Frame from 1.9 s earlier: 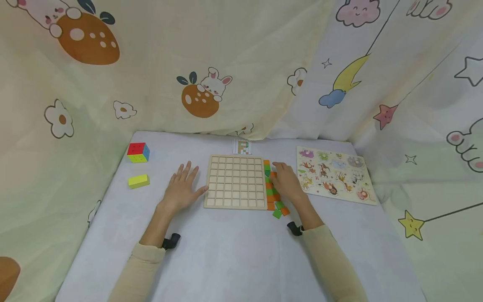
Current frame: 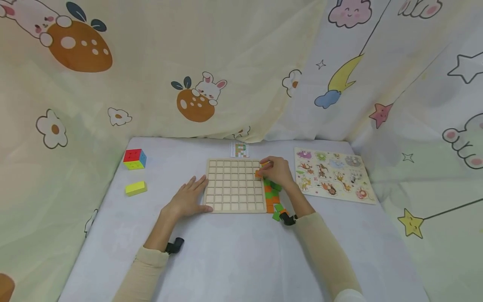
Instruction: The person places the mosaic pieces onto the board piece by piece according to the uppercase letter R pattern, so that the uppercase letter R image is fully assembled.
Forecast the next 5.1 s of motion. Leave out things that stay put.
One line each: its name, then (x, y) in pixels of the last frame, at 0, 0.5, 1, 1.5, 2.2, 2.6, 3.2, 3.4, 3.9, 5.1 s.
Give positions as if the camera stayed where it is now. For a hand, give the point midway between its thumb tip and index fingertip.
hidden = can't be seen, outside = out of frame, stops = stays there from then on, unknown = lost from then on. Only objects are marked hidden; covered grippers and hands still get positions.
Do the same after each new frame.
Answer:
orange square tile: (258, 175) (247, 171) (234, 169) (227, 170) stops
right hand: (261, 167) (250, 164) (237, 162) (229, 164) (231, 166) (228, 168) (235, 165) (242, 163) (257, 161) (269, 168)

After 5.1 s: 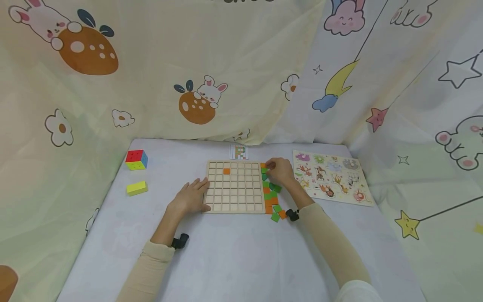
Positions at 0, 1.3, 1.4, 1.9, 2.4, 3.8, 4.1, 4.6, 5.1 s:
green square tile: (265, 171) (255, 167) (252, 167) (237, 169) (233, 171) stops
orange square tile: (263, 165) (263, 165) (263, 165) (263, 165) (263, 165) (263, 166) (264, 166) (258, 163) (245, 168)
right hand: (268, 170) (258, 163) (254, 163) (240, 165) (237, 168) (266, 163) (267, 163) (260, 160) (246, 164)

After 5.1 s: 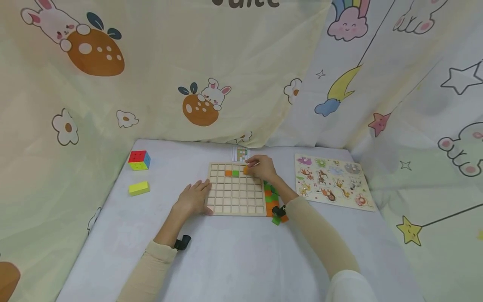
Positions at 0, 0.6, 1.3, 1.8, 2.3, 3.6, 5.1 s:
dark green triangle tile: (266, 180) (266, 180) (266, 180) (266, 180) (266, 180) (261, 171) (249, 174)
right hand: (248, 167) (245, 170) (253, 167) (263, 169) (267, 176) (263, 168) (250, 170)

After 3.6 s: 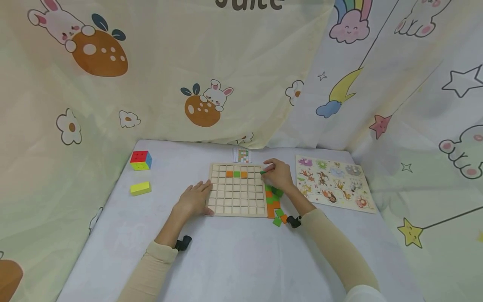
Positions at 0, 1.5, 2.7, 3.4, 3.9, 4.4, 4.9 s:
dark green triangle tile: (263, 172) (251, 175) stops
green square tile: hidden hidden (268, 188) (268, 188) (268, 188) (260, 182) (239, 176)
right hand: (264, 169) (251, 171) (270, 172) (270, 185) (269, 186) (260, 177) (242, 173)

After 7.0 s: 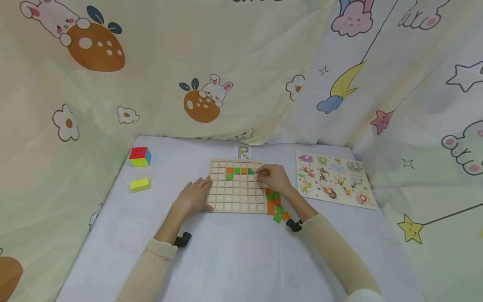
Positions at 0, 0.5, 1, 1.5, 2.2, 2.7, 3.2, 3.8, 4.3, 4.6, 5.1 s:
orange square tile: (269, 191) (269, 191) (269, 191) (269, 191) (257, 185) (246, 184) (234, 182) (229, 184) stops
right hand: (258, 176) (266, 185) (268, 189) (268, 187) (258, 180) (246, 179) (235, 177) (230, 179) (231, 180) (236, 179) (250, 175)

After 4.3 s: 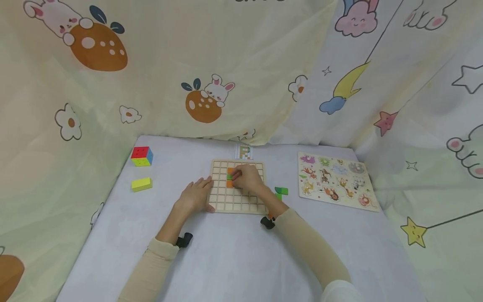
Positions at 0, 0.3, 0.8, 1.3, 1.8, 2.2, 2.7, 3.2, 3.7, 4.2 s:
green square tile: (285, 191) (285, 191) hidden hidden hidden (285, 191) (283, 188) (263, 181) (248, 181) (239, 183)
right hand: (233, 180) (238, 179) (251, 176) (265, 179) (282, 186) (286, 190) (285, 183) (265, 177) (251, 177) (241, 179)

